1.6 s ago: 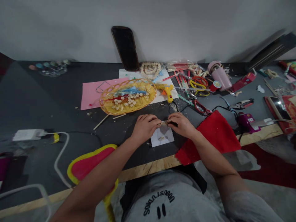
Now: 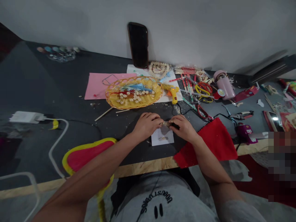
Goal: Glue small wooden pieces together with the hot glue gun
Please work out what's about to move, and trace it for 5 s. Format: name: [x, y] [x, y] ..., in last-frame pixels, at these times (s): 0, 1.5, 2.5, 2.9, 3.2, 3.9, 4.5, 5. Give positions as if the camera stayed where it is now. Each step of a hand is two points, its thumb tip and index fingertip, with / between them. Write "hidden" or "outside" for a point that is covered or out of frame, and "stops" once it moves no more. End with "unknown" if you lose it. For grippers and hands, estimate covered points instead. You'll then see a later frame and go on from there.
small wooden stick-and-bead assembly: [166, 123] [165, 124] [176, 117] [171, 121] [167, 124] [165, 124] stops
left hand: [160, 125]/[162, 123] [154, 118]/[157, 114] [151, 123]/[152, 118] [142, 112]/[143, 108] [129, 90]/[130, 87] [124, 79]/[124, 77] [126, 92]/[127, 95] [119, 85]/[123, 85]
right hand: [170, 126]/[168, 125] [170, 126]/[168, 124] [177, 119]/[174, 122] [178, 119]/[184, 128] [174, 123]/[182, 131] [168, 126]/[172, 132] stops

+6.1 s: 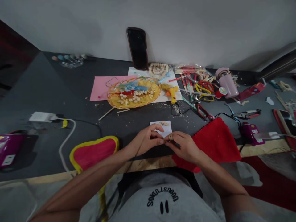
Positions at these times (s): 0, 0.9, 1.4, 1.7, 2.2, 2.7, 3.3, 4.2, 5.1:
small wooden stick-and-bead assembly: [170, 138] [164, 124] [164, 122] [162, 123] [163, 122] [162, 123] [165, 123] stops
small wooden bead: [164, 139] [161, 123] [169, 119] [164, 114] [163, 113] [165, 114] [168, 119] [163, 114] [141, 89]
left hand: [167, 143]/[162, 134] [157, 122]/[162, 122] [157, 125]/[161, 121] [155, 123]/[158, 123] [155, 123]/[159, 123] [155, 121]/[158, 122] [159, 126]/[159, 123] stops
right hand: [166, 143]/[165, 144] [170, 128]/[171, 129] [170, 121]/[170, 122] [164, 115]/[164, 115] [164, 114]/[163, 114] [165, 115]/[165, 116] [170, 121]/[168, 121] [165, 115]/[165, 116] [143, 91]/[141, 92]

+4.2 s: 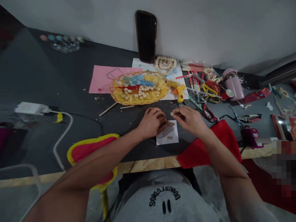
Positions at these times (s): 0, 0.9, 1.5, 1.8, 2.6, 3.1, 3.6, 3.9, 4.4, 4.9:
small wooden bead: [172, 113] [147, 85] hidden hidden hidden hidden hidden hidden hidden hidden
small wooden bead: hidden hidden hidden [148, 77] [176, 115] [176, 115] [175, 117] [173, 118] [171, 119] [170, 119]
right hand: [174, 115]/[173, 116] [149, 87]/[147, 88] [152, 85]/[148, 84] [148, 79]/[148, 81] [175, 118]/[176, 115] [175, 118]/[175, 115] [175, 119]/[173, 117] [174, 121]/[172, 118] [173, 123]/[169, 121] [173, 123]/[168, 122]

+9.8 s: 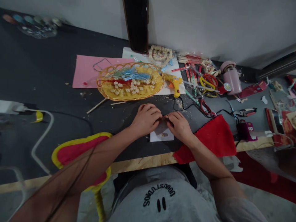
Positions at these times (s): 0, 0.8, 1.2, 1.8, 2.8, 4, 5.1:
small wooden bead: hidden hidden hidden hidden hidden [177, 127] [167, 114]
right hand: [169, 121]/[164, 121] [168, 121]/[164, 121] [169, 120]/[164, 120] [168, 121]/[164, 119] [170, 121]/[167, 121] [183, 140]/[183, 145] [167, 119]/[164, 119]

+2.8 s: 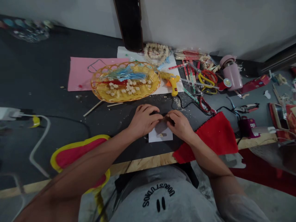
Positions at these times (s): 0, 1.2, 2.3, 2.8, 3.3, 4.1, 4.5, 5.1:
small wooden bead: hidden [176, 127] [166, 114] stops
left hand: [158, 119]/[161, 120] [160, 119]/[162, 119] [158, 119]/[160, 116] [158, 119]/[160, 116] [157, 116]/[160, 113] [150, 120]/[155, 121] [143, 126]/[155, 121] [153, 131]/[158, 125]
right hand: [169, 120]/[165, 120] [183, 140]/[182, 144] [166, 118]/[163, 119] stops

